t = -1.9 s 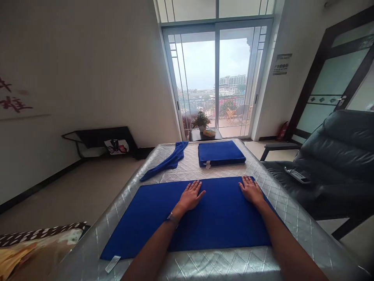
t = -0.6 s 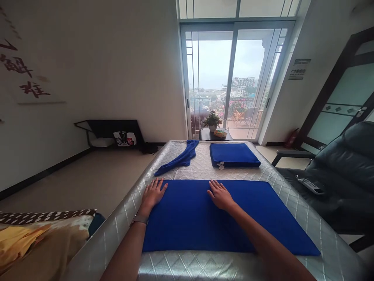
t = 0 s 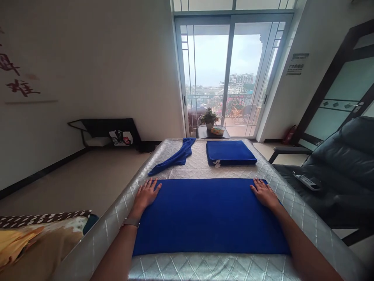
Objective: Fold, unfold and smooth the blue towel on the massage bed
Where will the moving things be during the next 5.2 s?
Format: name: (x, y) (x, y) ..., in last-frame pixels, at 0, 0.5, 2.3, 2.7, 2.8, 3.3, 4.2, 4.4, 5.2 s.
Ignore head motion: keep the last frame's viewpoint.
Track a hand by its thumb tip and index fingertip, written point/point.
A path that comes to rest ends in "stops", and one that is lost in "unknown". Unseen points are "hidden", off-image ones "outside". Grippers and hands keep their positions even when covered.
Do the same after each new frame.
left hand: (160, 185)/(156, 178) (171, 183)/(166, 175) (164, 186)/(161, 179) (164, 186)/(161, 179) (164, 187)/(161, 179) (164, 187)/(161, 179) (216, 195)/(212, 183) (191, 189)/(188, 179) (166, 186)/(159, 178)

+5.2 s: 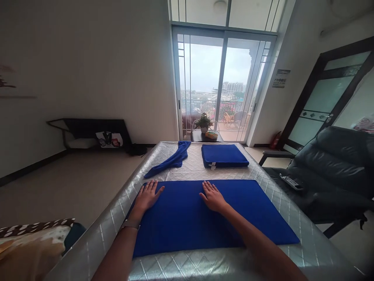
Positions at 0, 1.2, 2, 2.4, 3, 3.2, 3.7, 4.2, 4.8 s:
left hand: (163, 188)/(156, 181) (202, 201)/(199, 190) (148, 212)/(141, 200) (147, 212)/(140, 200) (144, 212)/(139, 200) (155, 215)/(152, 201) (201, 230)/(200, 210) (142, 235)/(141, 219) (145, 234)/(135, 216)
right hand: (201, 193)/(203, 184) (251, 189)/(254, 183) (254, 187)/(254, 181) (204, 211)/(206, 196) (268, 214)/(270, 203) (269, 213)/(268, 202) (263, 217)/(261, 204) (264, 216)/(261, 204) (199, 223)/(199, 205)

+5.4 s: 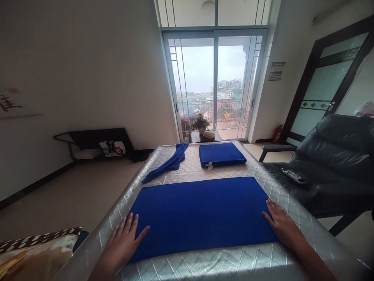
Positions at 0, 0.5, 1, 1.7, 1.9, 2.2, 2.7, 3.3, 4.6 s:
left hand: (148, 231)/(141, 218) (206, 218)/(202, 203) (139, 223)/(138, 209) (141, 222)/(138, 209) (141, 221)/(136, 209) (142, 222)/(140, 208) (182, 210)/(174, 199) (167, 194)/(161, 187) (158, 194)/(156, 187)
right hand: (265, 214)/(267, 202) (265, 216)/(265, 202) (266, 216)/(267, 203) (200, 206)/(205, 194) (207, 204)/(212, 193) (245, 200)/(249, 189) (253, 198)/(256, 190) (254, 200)/(256, 190) (216, 188)/(217, 180)

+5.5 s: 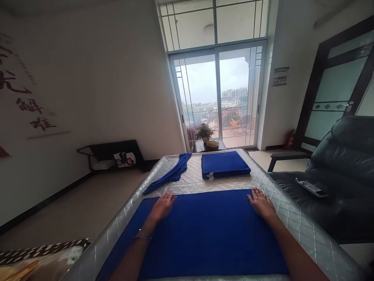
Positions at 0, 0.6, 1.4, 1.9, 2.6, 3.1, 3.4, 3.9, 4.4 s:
left hand: (171, 197)/(167, 193) (178, 201)/(176, 193) (155, 202)/(151, 195) stops

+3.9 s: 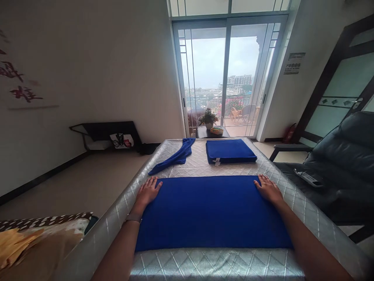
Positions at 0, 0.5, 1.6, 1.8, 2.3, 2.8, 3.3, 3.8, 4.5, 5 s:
flat blue towel with white tag: (208, 209) (208, 209) (207, 206) (207, 205) (207, 203) (205, 206) (208, 207) (208, 202) stops
left hand: (161, 184)/(156, 177) (161, 183)/(156, 178) (206, 185)/(207, 177) (207, 182)/(208, 175) (205, 182)/(205, 175) (155, 180)/(155, 176) (155, 175)/(155, 176) (170, 172)/(172, 171) (170, 178)/(168, 172) (160, 178)/(156, 173)
right hand: (255, 181)/(259, 175) (256, 181)/(259, 175) (208, 185)/(207, 178) (207, 182)/(207, 175) (207, 182)/(207, 175) (257, 179)/(254, 174) (258, 172)/(258, 173) (238, 170)/(235, 169) (246, 176)/(247, 170) (256, 176)/(257, 170)

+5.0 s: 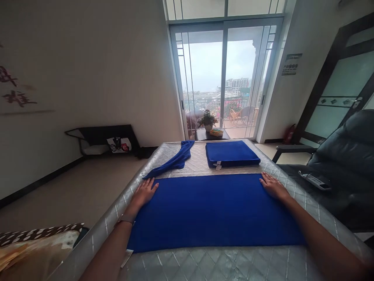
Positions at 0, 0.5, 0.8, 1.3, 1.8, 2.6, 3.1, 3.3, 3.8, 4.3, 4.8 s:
left hand: (157, 184)/(153, 178) (158, 184)/(154, 178) (158, 184)/(154, 178) (157, 185)/(153, 178) (156, 185)/(152, 178) (214, 184)/(209, 176) (161, 184)/(157, 178) stops
right hand: (261, 180)/(261, 173) (257, 177)/(257, 170) (212, 183)/(214, 174) (233, 182)/(236, 175) (258, 181)/(260, 174) (257, 181)/(259, 174) (258, 181)/(260, 174) (258, 181)/(260, 174) (253, 177)/(253, 171) (203, 184)/(206, 176) (254, 181)/(256, 174)

